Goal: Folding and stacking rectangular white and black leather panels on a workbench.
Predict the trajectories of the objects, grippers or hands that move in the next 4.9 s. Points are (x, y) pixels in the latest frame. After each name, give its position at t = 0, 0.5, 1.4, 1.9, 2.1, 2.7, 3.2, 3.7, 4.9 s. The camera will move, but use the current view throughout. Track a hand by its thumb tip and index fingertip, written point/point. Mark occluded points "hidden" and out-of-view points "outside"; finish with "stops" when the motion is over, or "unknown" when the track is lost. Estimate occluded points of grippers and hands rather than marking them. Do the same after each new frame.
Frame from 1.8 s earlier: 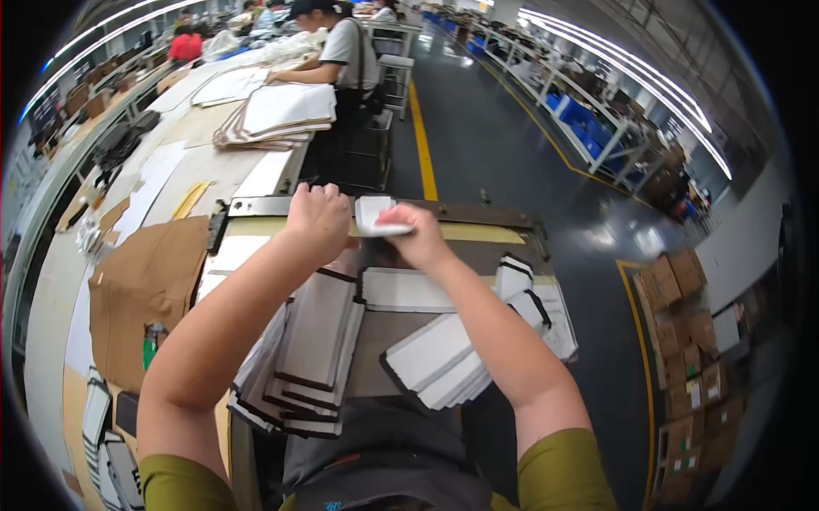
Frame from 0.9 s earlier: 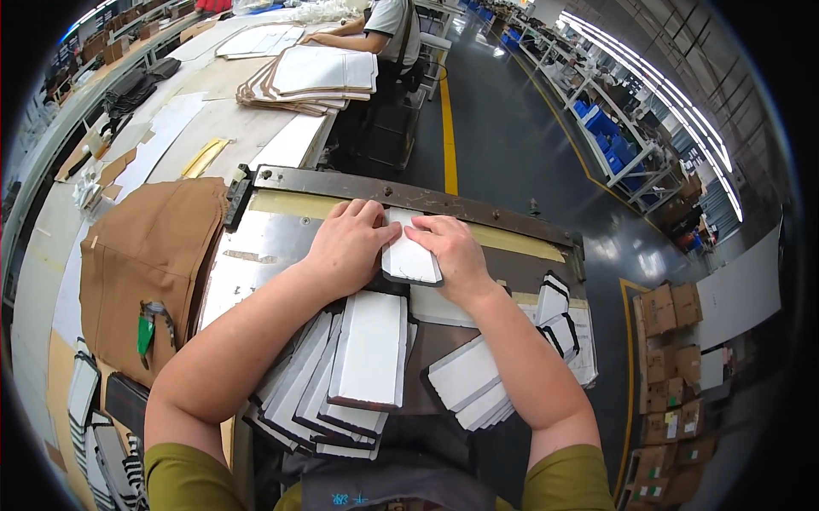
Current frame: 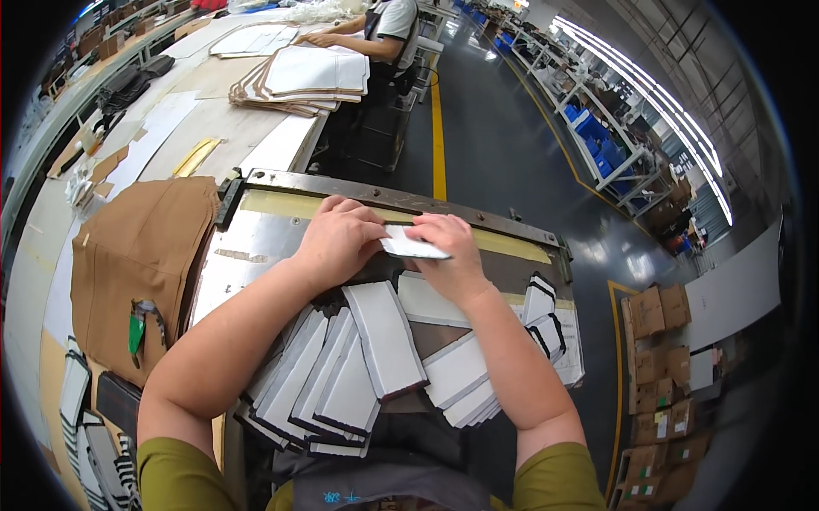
white and black leather panel: (412, 244) (394, 229) (394, 247) (395, 260) (398, 247) hidden hidden hidden hidden
white and black leather panel: (433, 301) (433, 301) (433, 301) (433, 301) (433, 301) (428, 275) (408, 230) (573, 184) (406, 256)
white and black leather panel: hidden hidden hidden hidden hidden hidden (453, 307) (468, 307) (466, 318)
white and black leather panel: (385, 337) (385, 337) (385, 337) (385, 337) (385, 337) (404, 351) (404, 342) stops
left hand: (372, 243)/(387, 236) (370, 249)/(398, 233) (365, 245)/(384, 234) (361, 254)/(379, 247) (365, 231)/(379, 222) (362, 356)/(380, 353) (385, 254)/(369, 245) (450, 322)/(460, 297) (370, 253)/(389, 234)
right hand: (415, 248)/(413, 230) (404, 257)/(400, 247) (415, 259)/(397, 233) (410, 264)/(400, 233) (418, 257)/(413, 227) (453, 308)/(433, 267) (402, 237)/(401, 224) (582, 172)/(571, 173) (411, 259)/(400, 237)

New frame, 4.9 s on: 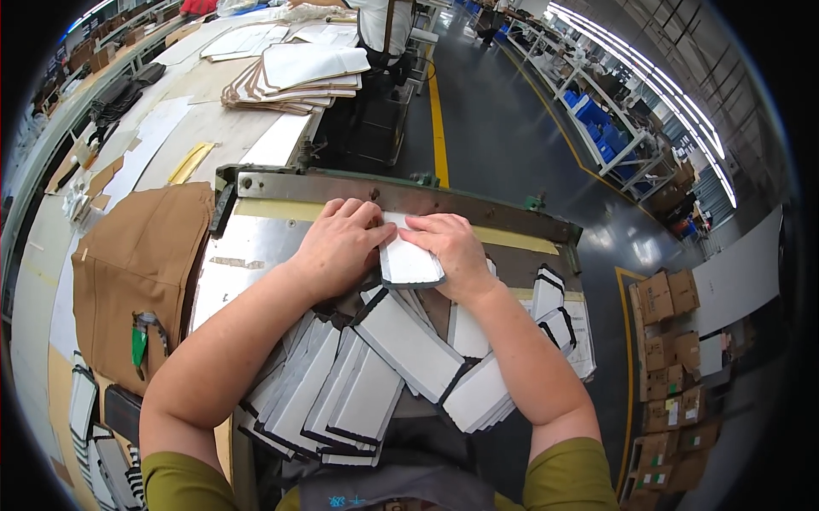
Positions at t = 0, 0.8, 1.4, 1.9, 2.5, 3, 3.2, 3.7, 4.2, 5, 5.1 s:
white and black leather panel: (409, 254) (416, 252) (404, 232) (404, 246) (404, 247) (405, 244) hidden hidden hidden hidden hidden
white and black leather panel: (468, 327) (468, 327) (468, 327) (468, 327) (468, 327) (468, 327) (468, 327) (497, 313) (492, 280) (404, 263) (404, 265)
white and black leather panel: (407, 345) (407, 345) (407, 345) (407, 345) (407, 345) (407, 345) (407, 345) (436, 367) (435, 360) stops
white and black leather panel: (367, 395) (367, 395) (367, 395) (367, 395) (367, 395) (367, 395) (367, 395) (383, 383) (388, 377) (388, 359) (388, 359)
left hand: (372, 252)/(391, 232) (374, 246)/(389, 235) (376, 261)/(403, 238) (368, 244)/(389, 231) (369, 245)/(388, 236) (367, 225)/(390, 221) (350, 287)/(377, 291) (421, 362)/(437, 340) (425, 352)/(437, 327) (367, 254)/(395, 243) (367, 255)/(398, 246)
right hand: (415, 257)/(402, 234) (428, 241)/(423, 223) (409, 262)/(403, 235) (417, 257)/(395, 231) (417, 259)/(396, 238) (426, 253)/(422, 213) (461, 231)/(453, 207) (477, 352)/(461, 298) (473, 312)/(457, 287) (437, 238)/(425, 232) (438, 224)/(433, 218)

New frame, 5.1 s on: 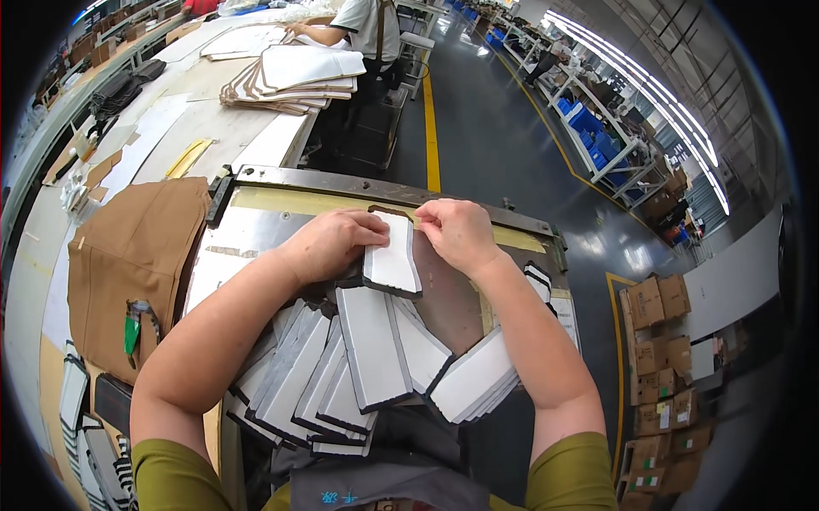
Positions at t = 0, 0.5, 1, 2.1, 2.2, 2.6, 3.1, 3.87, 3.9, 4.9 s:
right hand: (427, 221)/(422, 215) (415, 213)/(418, 215) (417, 214)/(418, 212) (418, 217)/(424, 218) (419, 215)/(426, 214) (427, 214)/(428, 219) (431, 221)/(432, 222) (433, 216)/(433, 215) (437, 214)/(437, 212) (404, 243)/(399, 219)

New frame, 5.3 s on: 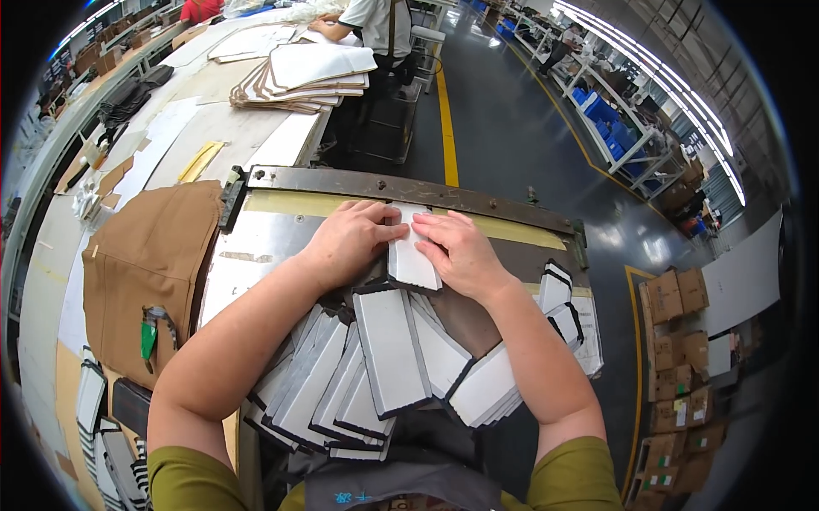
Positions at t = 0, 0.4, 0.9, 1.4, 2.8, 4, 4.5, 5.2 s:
white and black leather panel: (413, 250) (414, 254) (444, 247) (444, 243) (421, 178) (375, 224) (378, 224) (372, 220)
left hand: (382, 243)/(403, 233) (385, 241)/(407, 232) (415, 242)/(431, 236) (418, 239)/(428, 232) (422, 194)/(423, 186) (377, 241)/(378, 222) (375, 232)/(377, 218) (371, 228)/(374, 213)
right hand: (421, 246)/(416, 227) (421, 248)/(419, 231) (450, 237)/(443, 211) (450, 233)/(444, 205) (472, 195)/(476, 196) (445, 204)/(445, 186) (446, 203)/(442, 189) (455, 207)/(447, 190)

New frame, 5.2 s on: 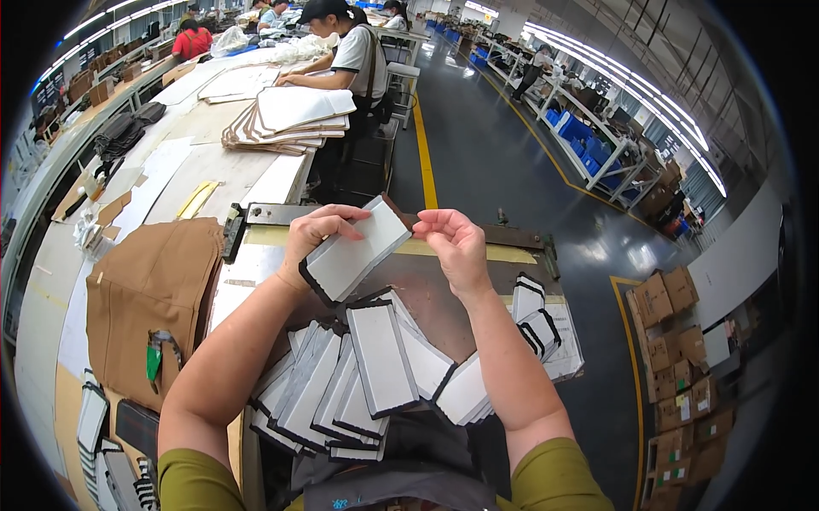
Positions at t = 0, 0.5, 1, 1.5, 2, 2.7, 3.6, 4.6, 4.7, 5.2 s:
white and black leather panel: (357, 249) (356, 251) (357, 252) (390, 229) (386, 233) (385, 262) (388, 267) (371, 215) (380, 218) (391, 263)
left hand: (356, 257)/(358, 243) (359, 264)/(357, 245) (360, 266)/(359, 247) (382, 239)/(377, 188) (369, 218)/(373, 225) (364, 270)/(379, 255) (361, 265)/(377, 252) (370, 229)/(369, 239) (376, 234)/(373, 243) (372, 220)/(370, 224)
right hand: (429, 234)/(421, 219) (423, 231)/(420, 217) (415, 235)/(413, 222) (426, 212)/(430, 199) (417, 224)/(422, 212) (400, 274)/(386, 255) (392, 279)/(387, 254) (432, 217)/(433, 209) (437, 209)/(436, 205) (407, 261)/(413, 266)

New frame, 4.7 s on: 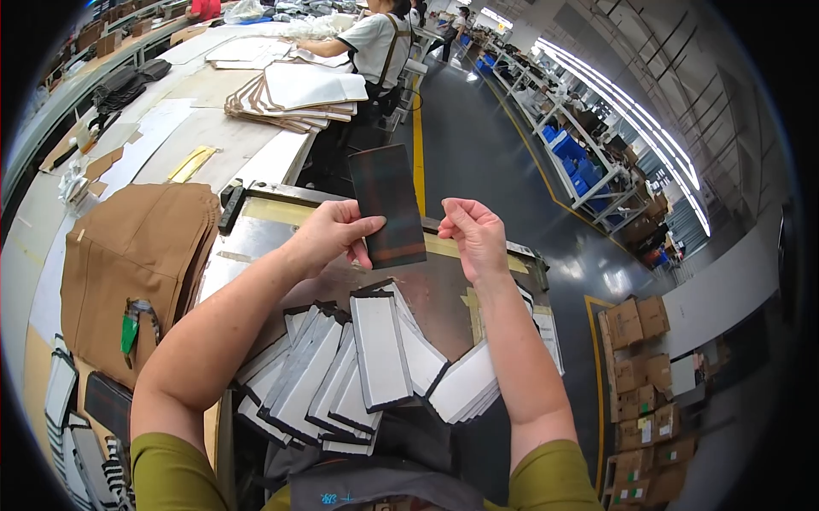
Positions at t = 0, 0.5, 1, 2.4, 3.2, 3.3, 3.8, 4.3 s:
white and black leather panel: (388, 207) (395, 253) (425, 289) (415, 289) (406, 298) (405, 299) (401, 304) (411, 302)
left hand: (382, 222)/(377, 231) (383, 208)/(379, 212) (399, 234)/(401, 242) (405, 251)/(408, 260) (398, 257)/(403, 247) (396, 259)/(402, 249) (393, 264)/(388, 262) (398, 254)/(393, 257)
right hand: (445, 206)/(443, 202) (412, 254)/(417, 260) (422, 229)/(423, 239) (426, 251)/(425, 247) (417, 257)/(416, 254) (416, 260)/(416, 256) stops

